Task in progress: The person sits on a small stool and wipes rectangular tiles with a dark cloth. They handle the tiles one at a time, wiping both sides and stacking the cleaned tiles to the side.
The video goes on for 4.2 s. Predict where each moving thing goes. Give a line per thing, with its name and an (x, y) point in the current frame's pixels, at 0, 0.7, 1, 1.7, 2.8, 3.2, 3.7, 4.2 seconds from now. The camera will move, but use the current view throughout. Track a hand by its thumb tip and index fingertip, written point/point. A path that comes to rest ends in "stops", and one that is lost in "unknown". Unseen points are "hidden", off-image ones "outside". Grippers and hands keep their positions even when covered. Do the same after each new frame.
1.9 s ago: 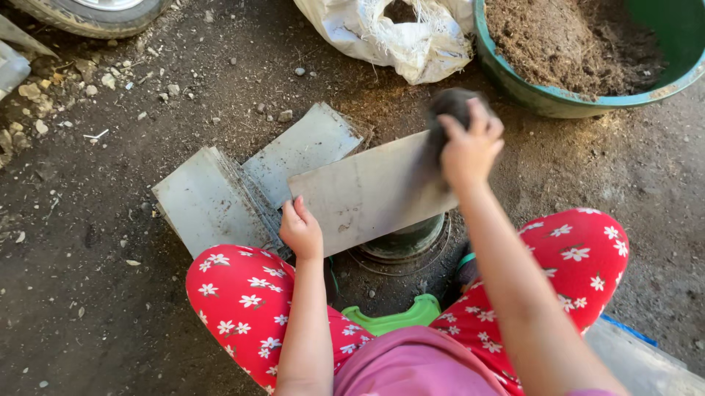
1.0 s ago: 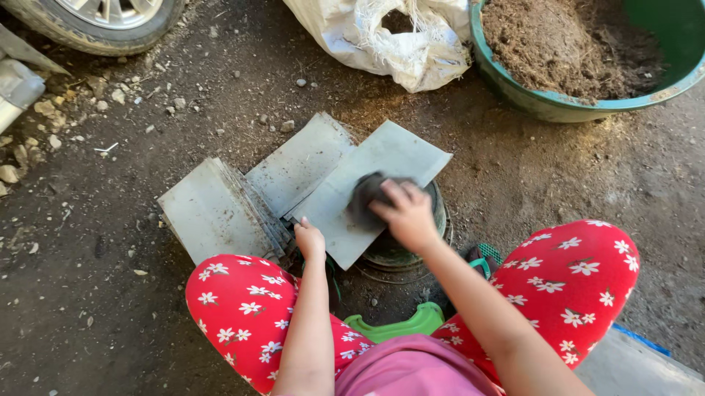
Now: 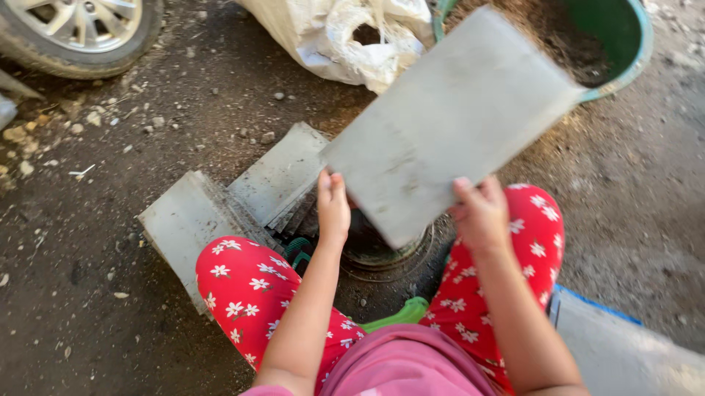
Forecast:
dark cloth: (384, 177) (369, 191) (369, 191) (369, 191) (361, 173) stops
gray rectangular tile: (449, 126) outside (600, 362) hidden hidden hidden hidden hidden
gray rectangular tile: (189, 229) (189, 229) (189, 229) (189, 229) (189, 229) (173, 210) (176, 201) (172, 189)
left hand: (334, 175)/(332, 167) (297, 189)/(292, 169) (298, 178)/(294, 161) (279, 184)/(271, 187) (224, 228)/(228, 225) (230, 219)/(233, 217) (238, 206)/(234, 207) (220, 190)/(220, 188)
right hand: (460, 180)/(464, 173) outside (569, 381)/(581, 388) (341, 189)/(343, 162) (332, 184)/(328, 169) (335, 183)/(332, 168) stops

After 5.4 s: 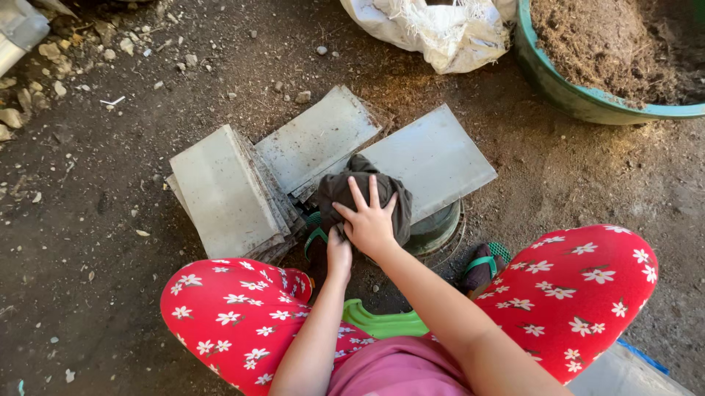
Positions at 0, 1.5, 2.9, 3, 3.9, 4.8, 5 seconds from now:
dark cloth: (363, 201) (507, 122) (541, 120) (530, 124) (542, 130) (540, 161) (522, 108)
gray rectangular tile: (419, 171) (400, 181) (380, 179) (407, 199) (404, 198) (403, 191) (399, 176)
left hand: (352, 227)/(351, 219) (332, 197)/(331, 199) (381, 140)/(353, 135) (363, 155)/(339, 155) (334, 194)/(329, 196) (324, 182)/(328, 185) (314, 167)/(317, 168)
right hand: (346, 225)/(333, 205) (478, 109)/(479, 103) (550, 115)/(544, 84) (537, 121)/(526, 91) (516, 127)/(508, 110) (536, 154)/(531, 132) (526, 114)/(512, 83)

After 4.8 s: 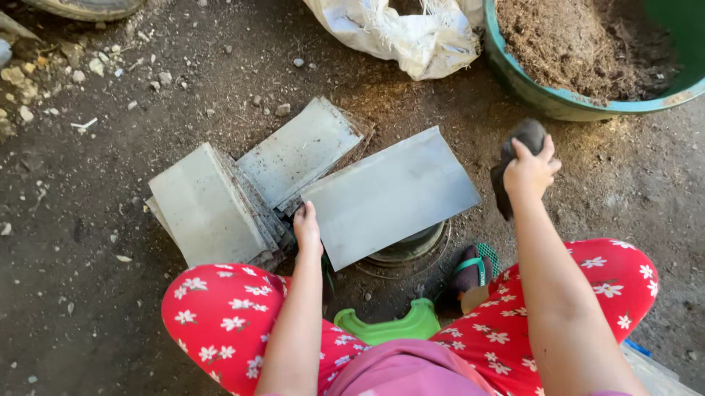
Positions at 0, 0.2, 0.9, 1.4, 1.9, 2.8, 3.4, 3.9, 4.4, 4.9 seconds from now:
dark cloth: (518, 163) (498, 114) (502, 108) (464, 214) (549, 124) (445, 179) (459, 69) (498, 148) (504, 179) (399, 129)
gray rectangular tile: (389, 198) (383, 185) (378, 169) (374, 174) (450, 92) (403, 129) (394, 147) (367, 150) (400, 209) (383, 204)
left hand: (310, 196)/(315, 199) (299, 182)/(302, 183) (291, 187)/(293, 185) (289, 198)/(291, 206) (346, 196)/(343, 189) (471, 113)/(476, 77) (416, 92)/(397, 84) (291, 119)/(280, 130) (351, 269)/(360, 261) (290, 163)/(306, 153)
right hand: (514, 156)/(507, 135) (502, 120)/(486, 91) (492, 115)/(479, 103) (462, 183)/(459, 168) (574, 82)/(576, 46) (464, 149)/(470, 128) (467, 124)/(461, 77) (524, 131)/(520, 110) (523, 160)/(520, 135) (424, 110)/(416, 87)

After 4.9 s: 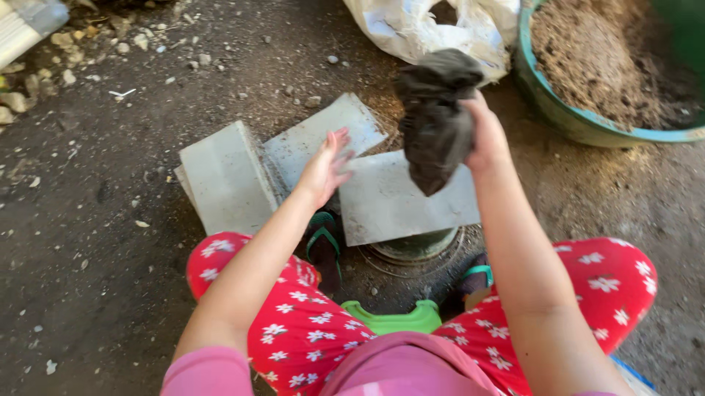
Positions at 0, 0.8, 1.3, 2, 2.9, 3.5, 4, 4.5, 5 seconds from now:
dark cloth: (437, 116) (391, 85) (394, 164) (406, 161) (542, 147) (564, 139) (521, 139) (374, 183) (502, 151)
gray rectangular tile: (405, 198) (405, 198) (424, 183) (411, 189) (419, 181) (419, 187) (409, 184) (415, 175) (410, 184)
left hand: (329, 136)/(343, 132) (295, 132)/(286, 134) (350, 199)/(354, 198) (340, 192)/(344, 194) (420, 262)/(417, 257) (435, 140)/(420, 107) (350, 184)/(325, 193) (337, 198)/(334, 202) (337, 190)/(329, 189)
right hand: (464, 99)/(459, 78) (397, 80)/(383, 61) (395, 180)/(382, 164) (405, 182)/(388, 170) (565, 127)/(559, 106) (586, 121)/(581, 98) (528, 137)/(518, 112) (358, 195)/(344, 182) (489, 141)/(487, 135)

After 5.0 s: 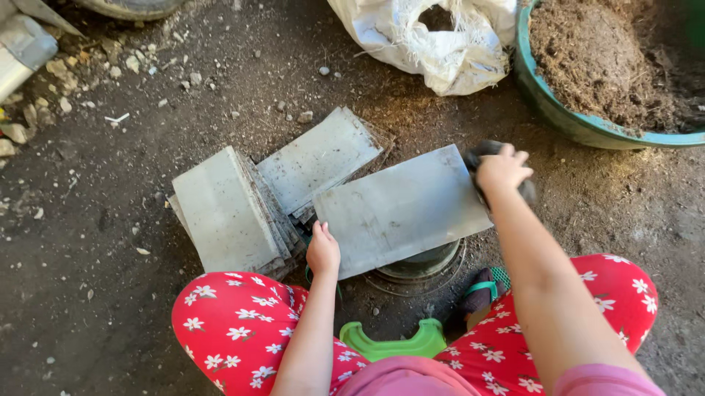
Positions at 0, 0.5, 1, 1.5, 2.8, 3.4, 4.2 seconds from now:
dark cloth: (498, 174) (372, 226) (526, 192) (378, 213) (488, 189) (416, 236) (404, 164)
gray rectangular tile: (402, 211) (409, 214) (400, 219) (416, 228) (406, 232) (414, 226) (402, 213)
left hand: (326, 223)/(318, 221) (325, 226)/(322, 228) (327, 229)/(318, 226) (332, 235)/(328, 234) (331, 236)/(332, 237) (332, 233)/(334, 233) (321, 220)/(320, 210)
right hand: (483, 164)/(481, 157) (351, 247)/(335, 230) (512, 187)/(503, 172) (358, 223)/(344, 211) (467, 184)/(459, 166) (404, 257)/(388, 245) (407, 203)/(386, 188)

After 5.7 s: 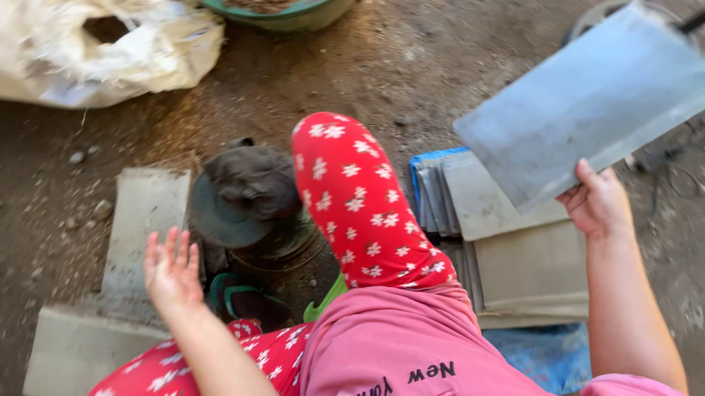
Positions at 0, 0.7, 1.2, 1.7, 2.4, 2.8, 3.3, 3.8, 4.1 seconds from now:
dark cloth: (253, 179) (253, 179) (253, 179) (253, 179) (248, 161) stops
gray rectangular tile: (589, 105) (518, 191) (516, 181) hidden hidden hidden hidden hidden hidden
gray rectangular tile: (88, 354) (88, 354) (88, 354) (88, 354) (88, 354) (92, 354) (89, 349) (78, 347) (70, 364)
left hand: (158, 248)/(152, 236) (165, 252)/(162, 243) (166, 257)/(163, 248) (3, 346)/outside (169, 344)/(165, 348) (151, 316)/(152, 321) (155, 303)/(157, 304) (118, 316)/(134, 309) (115, 332)/(115, 337)
right hand: (581, 160)/(578, 142) (497, 216)/(490, 228) (494, 204)/(482, 215) (396, 68)/(391, 60) (233, 187)/(221, 171) (235, 187)/(225, 171) (236, 185)/(224, 170) (240, 188)/(224, 170) (237, 192)/(221, 170)

